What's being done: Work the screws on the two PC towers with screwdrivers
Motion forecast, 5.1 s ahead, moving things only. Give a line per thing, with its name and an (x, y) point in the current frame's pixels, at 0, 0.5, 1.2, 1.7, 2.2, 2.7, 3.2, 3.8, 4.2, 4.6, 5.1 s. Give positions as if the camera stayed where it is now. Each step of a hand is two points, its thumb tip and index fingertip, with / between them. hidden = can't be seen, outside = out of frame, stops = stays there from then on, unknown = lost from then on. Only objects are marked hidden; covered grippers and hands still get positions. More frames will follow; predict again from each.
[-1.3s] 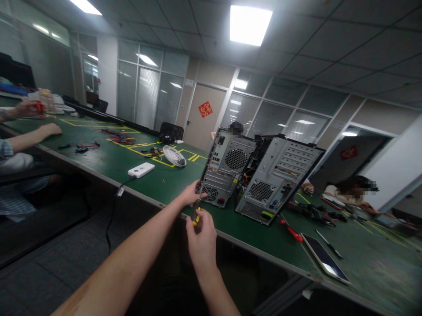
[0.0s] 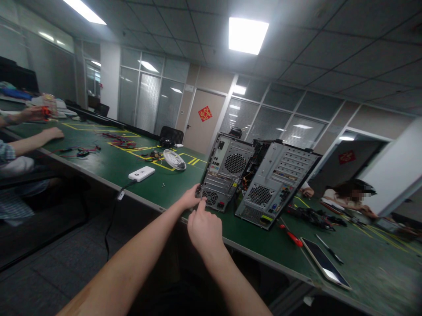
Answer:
black and yellow screwdriver: (197, 209) (201, 210) (204, 213) (205, 213) (205, 214) (206, 214) (204, 214) (200, 239) (200, 249) hidden hidden
left hand: (206, 201)/(202, 185) (206, 200)/(202, 185) (206, 200)/(202, 185) (206, 200)/(202, 185) (205, 200)/(202, 185) (206, 200)/(202, 185) (206, 200)/(202, 185) (199, 195)/(194, 185) (165, 185)/(162, 183) (161, 189)/(160, 189) unknown
right hand: (196, 212)/(201, 204) (199, 211)/(202, 209) (203, 211)/(201, 214) (204, 211)/(202, 215) (204, 211)/(202, 215) (204, 211)/(202, 215) (203, 211)/(201, 215) (198, 248)/(197, 246) (199, 258)/(196, 258) unknown

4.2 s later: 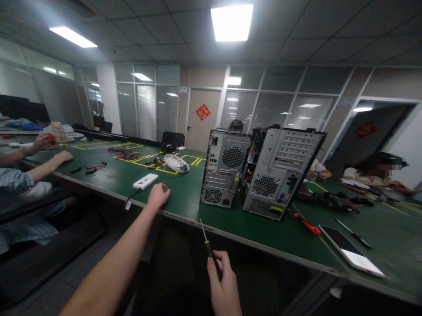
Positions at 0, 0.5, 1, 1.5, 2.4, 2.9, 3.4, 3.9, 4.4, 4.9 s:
black and yellow screwdriver: (209, 248) hidden hidden hidden (256, 263) (256, 264) (256, 265) (245, 251) (241, 235) (238, 229)
small silver screw: (167, 189) (169, 190) hidden hidden (218, 220) (217, 222) (218, 225) (217, 215) (232, 203) (233, 197)

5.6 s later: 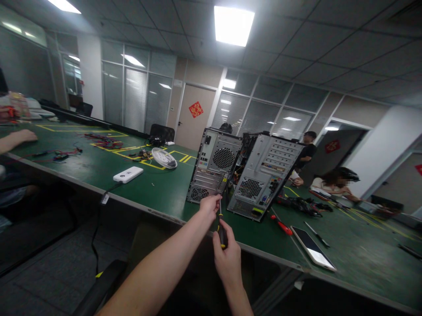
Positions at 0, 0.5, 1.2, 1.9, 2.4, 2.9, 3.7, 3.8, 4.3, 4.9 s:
left hand: (222, 195)/(220, 197) (223, 194)/(220, 195) (222, 194)/(220, 196) (224, 195)/(220, 197) (222, 193)/(221, 198) (223, 194)/(221, 198) (222, 195)/(221, 198) (222, 195)/(222, 198) (223, 203)/(225, 202) (223, 204)/(224, 202)

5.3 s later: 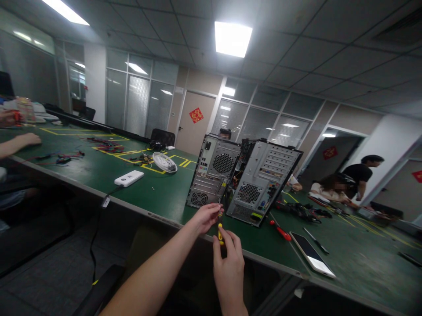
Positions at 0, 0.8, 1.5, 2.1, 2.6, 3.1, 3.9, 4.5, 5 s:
black and yellow screwdriver: (220, 230) (220, 229) (220, 225) stops
left hand: (221, 207)/(222, 206) (221, 205)/(219, 208) (202, 201)/(194, 183) stops
right hand: (217, 238)/(217, 228) (217, 238)/(216, 227) (217, 226)/(218, 217) (222, 223)/(222, 217) (225, 222)/(221, 220) (219, 225)/(223, 227) (218, 228)/(221, 223) (221, 225)/(220, 224) (218, 228)/(218, 220)

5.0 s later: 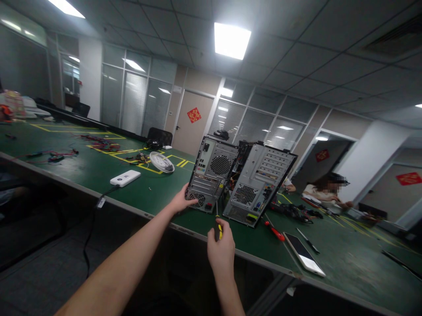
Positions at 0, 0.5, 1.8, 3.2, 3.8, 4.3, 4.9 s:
right hand: (214, 228)/(215, 221) (217, 222)/(215, 223) (217, 236)/(221, 228) (220, 232)/(222, 222) (218, 233)/(218, 222) stops

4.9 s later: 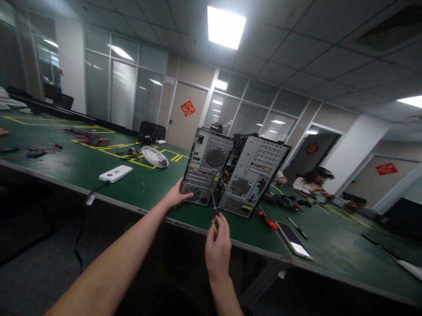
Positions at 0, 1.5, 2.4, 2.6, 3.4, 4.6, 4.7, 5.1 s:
right hand: (214, 226)/(214, 215) (214, 224)/(215, 213) (208, 222)/(205, 218) (209, 224)/(206, 216) (208, 221)/(206, 216) (209, 222)/(208, 217) stops

